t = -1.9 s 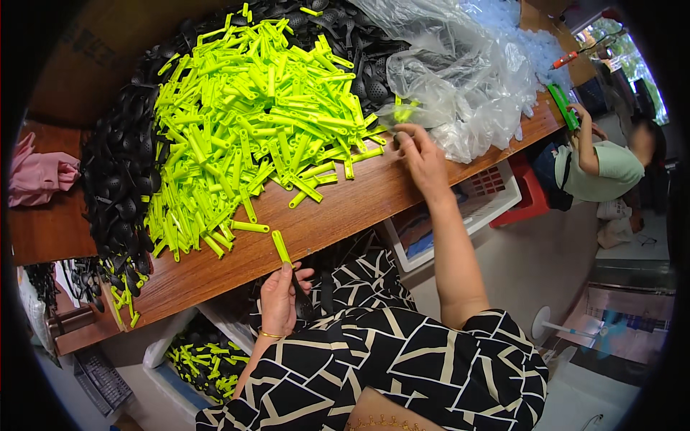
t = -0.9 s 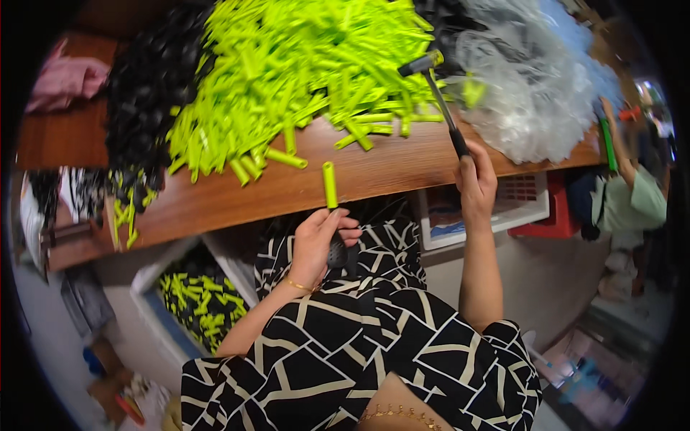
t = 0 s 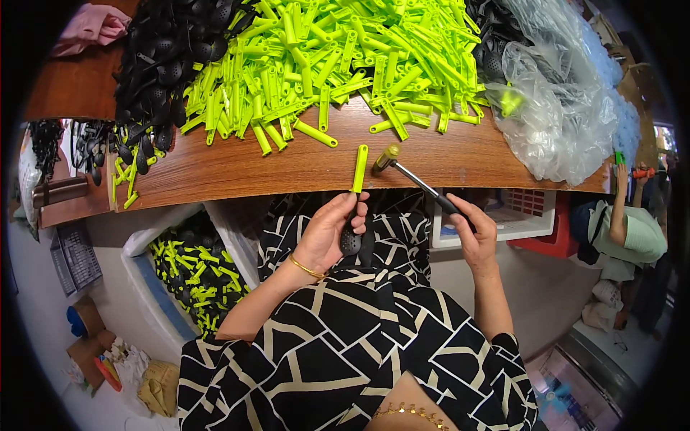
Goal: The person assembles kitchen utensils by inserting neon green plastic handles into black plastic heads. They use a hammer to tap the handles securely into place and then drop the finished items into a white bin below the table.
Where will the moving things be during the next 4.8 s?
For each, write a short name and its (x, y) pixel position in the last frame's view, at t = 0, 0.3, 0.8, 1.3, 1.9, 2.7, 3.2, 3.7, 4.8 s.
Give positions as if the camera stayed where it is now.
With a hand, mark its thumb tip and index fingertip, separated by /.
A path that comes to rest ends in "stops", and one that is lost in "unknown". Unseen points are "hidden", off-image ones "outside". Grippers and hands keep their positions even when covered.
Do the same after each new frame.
small hammer with black grip: (416, 181) (406, 184) (405, 202) (446, 162) (502, 106) stops
black slotted spoon head: hidden hidden hidden hidden hidden (155, 99) (261, 113) (261, 122) (280, 149)
neon green handle half: (315, 134) (315, 134) (315, 134) (315, 134) (315, 134) (354, 108) (328, 132) (335, 139) (344, 144)
left hand: (355, 198)/(365, 197) (354, 205)/(352, 201) (360, 201)/(354, 203) (357, 197)/(357, 199) (178, 252)/(181, 247) (153, 102)/(152, 89) (256, 124)/(263, 109) (257, 132)/(265, 116) (278, 162)/(284, 136)
right hand: (450, 215)/(451, 195) (443, 219)/(445, 196) (443, 227)/(443, 209) (473, 210)/(473, 191) (452, 122)/(447, 112) (357, 113)/(356, 104) (328, 137)/(326, 123) (337, 146)/(330, 131) (346, 149)/(340, 136)

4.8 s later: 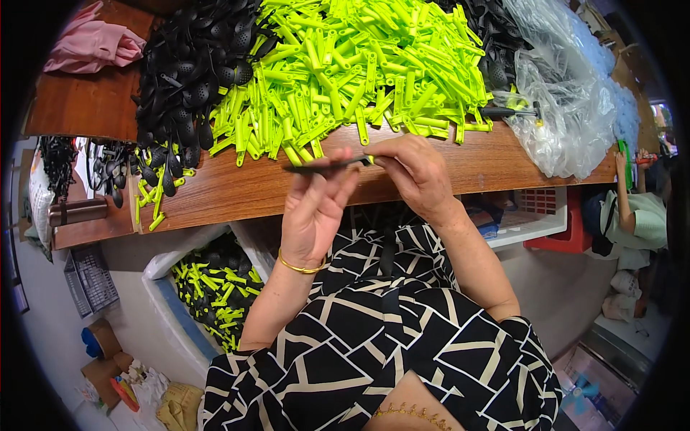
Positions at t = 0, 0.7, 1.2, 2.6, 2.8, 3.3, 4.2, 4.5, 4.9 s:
small hammer with black grip: (509, 112) (509, 112) (509, 112) (509, 112) (509, 112) (542, 153) (408, 199) (412, 197) (395, 200)
black slotted spoon head: (318, 166) (346, 223) (362, 214) (344, 261) (349, 249) (359, 246) (353, 244) (354, 221) (356, 216)
neon green handle half: (376, 159) (343, 163) (365, 147) (350, 206) (342, 193) (355, 186) (357, 184) (363, 186) (366, 178)
neon green handle half: (361, 126) (361, 124) (375, 146) (357, 206) (349, 193) (358, 186) (358, 184) (363, 185) (365, 178)
left hand: (316, 179)/(321, 154) (349, 195)/(350, 183) (368, 182)/(370, 166) (352, 226)/(356, 224) (346, 210)/(354, 212) (360, 209)/(374, 216) (354, 211)/(368, 210) (364, 217)/(365, 213) (367, 211)/(370, 214)
right hand: (378, 164)/(372, 152) (379, 150)/(367, 138) (379, 147)/(380, 122) (396, 185)/(392, 165) (505, 111)/(501, 110) (523, 163)/(535, 150) (435, 221)/(428, 202) (434, 220)/(428, 201) (432, 220)/(420, 203)

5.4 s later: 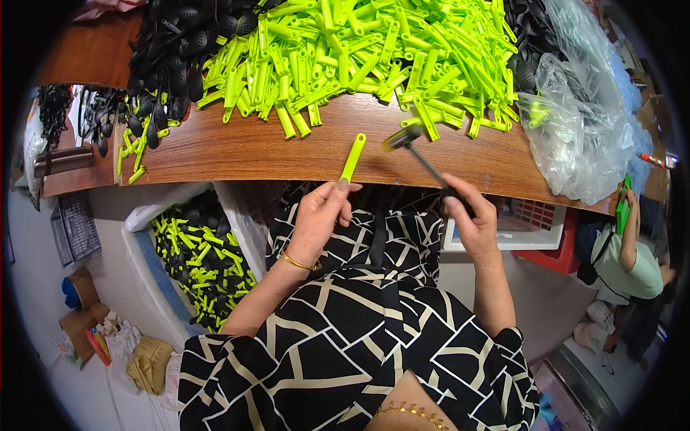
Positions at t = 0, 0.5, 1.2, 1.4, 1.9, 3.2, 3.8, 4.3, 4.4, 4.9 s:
small hammer with black grip: (428, 166) (541, 113) stops
black slotted spoon head: (337, 198) (236, 238) hidden hidden hidden hidden hidden hidden hidden hidden
neon green handle half: (353, 157) (208, 210) hidden hidden hidden hidden hidden hidden hidden hidden
neon green handle half: (353, 157) (208, 210) hidden hidden hidden hidden hidden hidden hidden hidden
black slotted spoon head: hidden hidden hidden hidden (192, 71) (388, 162) (374, 174) (384, 175) (382, 179) (359, 227)
neon green handle half: hidden hidden hidden hidden (442, 114) (424, 159) (406, 170) (400, 171) (396, 174) (387, 167)
left hand: (348, 183)/(360, 191) (217, 223)/(226, 219) (202, 90)/(194, 76) (208, 69)/(202, 63) (208, 63)/(203, 53) (396, 169)/(401, 167) (385, 175)/(387, 169) (386, 179)/(389, 171) (383, 185)/(387, 176) (379, 200)/(377, 190)
right hand: (448, 201)/(447, 177) (537, 133)/(535, 120) (437, 118)/(435, 101) (438, 123)/(440, 107) (455, 111)/(456, 106) (431, 169)/(419, 143) (425, 177)/(413, 158) (410, 176)/(404, 160) (407, 176)/(402, 164) (412, 155)/(416, 144)

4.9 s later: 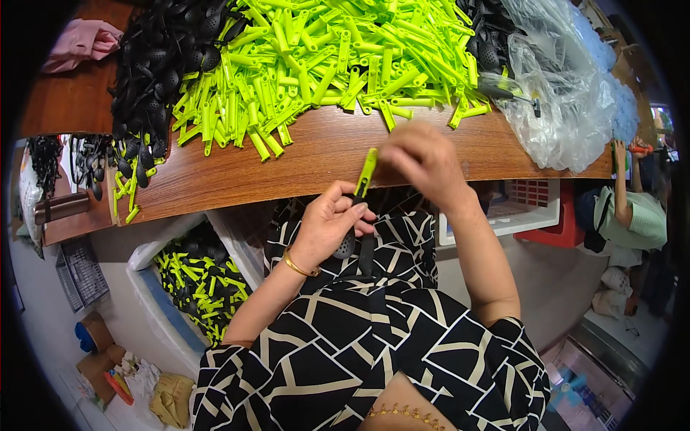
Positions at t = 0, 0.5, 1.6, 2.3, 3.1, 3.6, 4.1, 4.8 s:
small hammer with black grip: (508, 95) (508, 95) (508, 95) (508, 95) (536, 122) (403, 188) (403, 181) (525, 126)
black slotted spoon head: (347, 235) (349, 218) (336, 211) (337, 164) (335, 181) (340, 185) (340, 185) (327, 171)
neon green handle half: (367, 172) (363, 152) (362, 180) (363, 159) (376, 162) (383, 157) (378, 160) (360, 148)
neon green handle half: (388, 117) (391, 142) (366, 180) (363, 159) (376, 162) (383, 157) (378, 161) (360, 148)
left hand: (363, 206)/(361, 196) (364, 181)/(367, 171) (357, 202)/(358, 196) (345, 172)/(354, 152) (350, 182)/(351, 171) (351, 182)/(349, 176) (350, 181)/(348, 176) (328, 177)/(332, 153)
right hand: (387, 157)/(389, 145) (393, 141)/(390, 109) (364, 187)/(357, 166) (380, 168)/(375, 159) (535, 121)/(535, 118) (432, 222)/(429, 201) (441, 213)/(435, 193) (527, 139)/(526, 125)

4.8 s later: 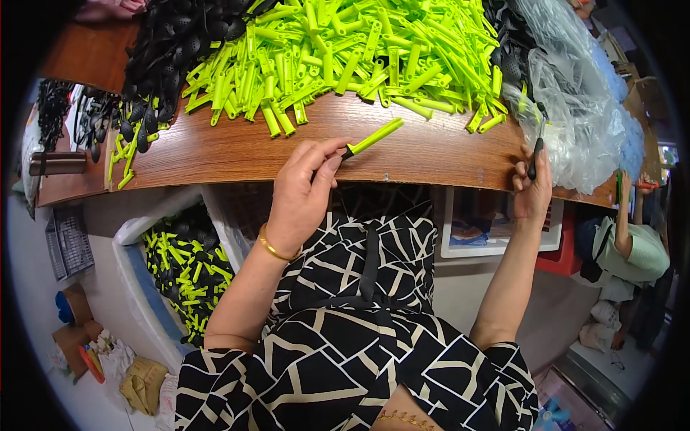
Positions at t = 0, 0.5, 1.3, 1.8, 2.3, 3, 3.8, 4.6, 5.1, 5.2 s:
small hammer with black grip: (538, 142) (513, 133) stops
black slotted spoon head: (339, 156) (237, 201) hidden hidden hidden hidden hidden hidden hidden hidden
neon green handle half: (376, 136) (234, 160) hidden hidden hidden hidden hidden hidden hidden hidden
neon green handle half: (376, 136) (234, 160) hidden hidden hidden hidden hidden hidden hidden hidden
black slotted spoon head: hidden hidden hidden hidden (191, 25) (295, 125) (315, 151) (343, 198) (324, 237) (321, 236)
neon green handle half: hidden hidden (369, 71) (373, 74) (363, 77) (350, 107) (392, 143) (392, 164) (353, 166) (346, 163)
left hand: (339, 162)/(346, 137) (240, 199)/(230, 180) (188, 81)/(183, 69) (200, 39)/(189, 39) (196, 30)/(187, 20) (305, 128)/(312, 114) (324, 155)/(332, 137) (341, 197)/(354, 206) (343, 205)/(350, 189) (335, 201)/(342, 182)
right hand: (541, 152)/(540, 140) (454, 144)/(450, 130) (383, 69)/(378, 60) (382, 70)/(379, 61) (370, 75)/(365, 64) (361, 115)/(354, 101) (379, 152)/(384, 140) (378, 190)/(364, 183) (367, 185)/(356, 176) (365, 116)/(362, 105)

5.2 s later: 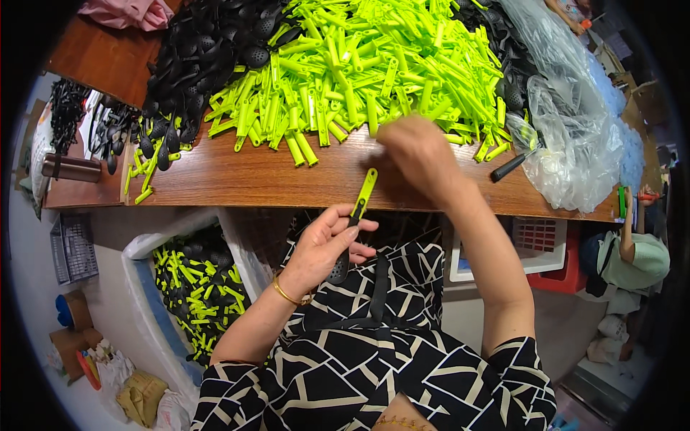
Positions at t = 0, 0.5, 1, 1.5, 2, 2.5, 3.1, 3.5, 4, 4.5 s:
small hammer with black grip: (519, 159) (519, 159) (519, 159) (519, 159) (519, 159) (519, 159) (519, 159) (519, 159) (519, 158) (542, 181)
black slotted spoon head: (341, 260) (343, 230) (359, 231) (364, 223) (362, 211) (373, 192) (373, 189) (373, 188) (364, 189) (370, 183)
neon green handle half: (365, 192) (351, 162) (374, 168) (386, 170) (390, 185) (401, 187) (404, 185) (403, 185) (402, 180) (402, 176)
neon green handle half: hidden (395, 107) (386, 172) (390, 177) (390, 185) (401, 187) (404, 185) (403, 185) (402, 180) (402, 176)
left hand: (355, 227)/(361, 210) (350, 198)/(353, 182) (371, 203)/(374, 185) (378, 206)/(382, 190) (376, 207)/(374, 197) (371, 201)/(376, 185) (373, 197)/(376, 181) (372, 195)/(376, 182) (364, 196)/(381, 183) (368, 187)/(370, 178)
right hand: (384, 148)/(382, 138) (396, 112)/(397, 89) (384, 174)/(385, 171) (386, 181)/(390, 174) (384, 193)/(385, 184) (413, 200)/(410, 184) (406, 199)/(391, 185) (406, 202)/(389, 187) (498, 175)/(503, 167) (530, 201)/(538, 181)

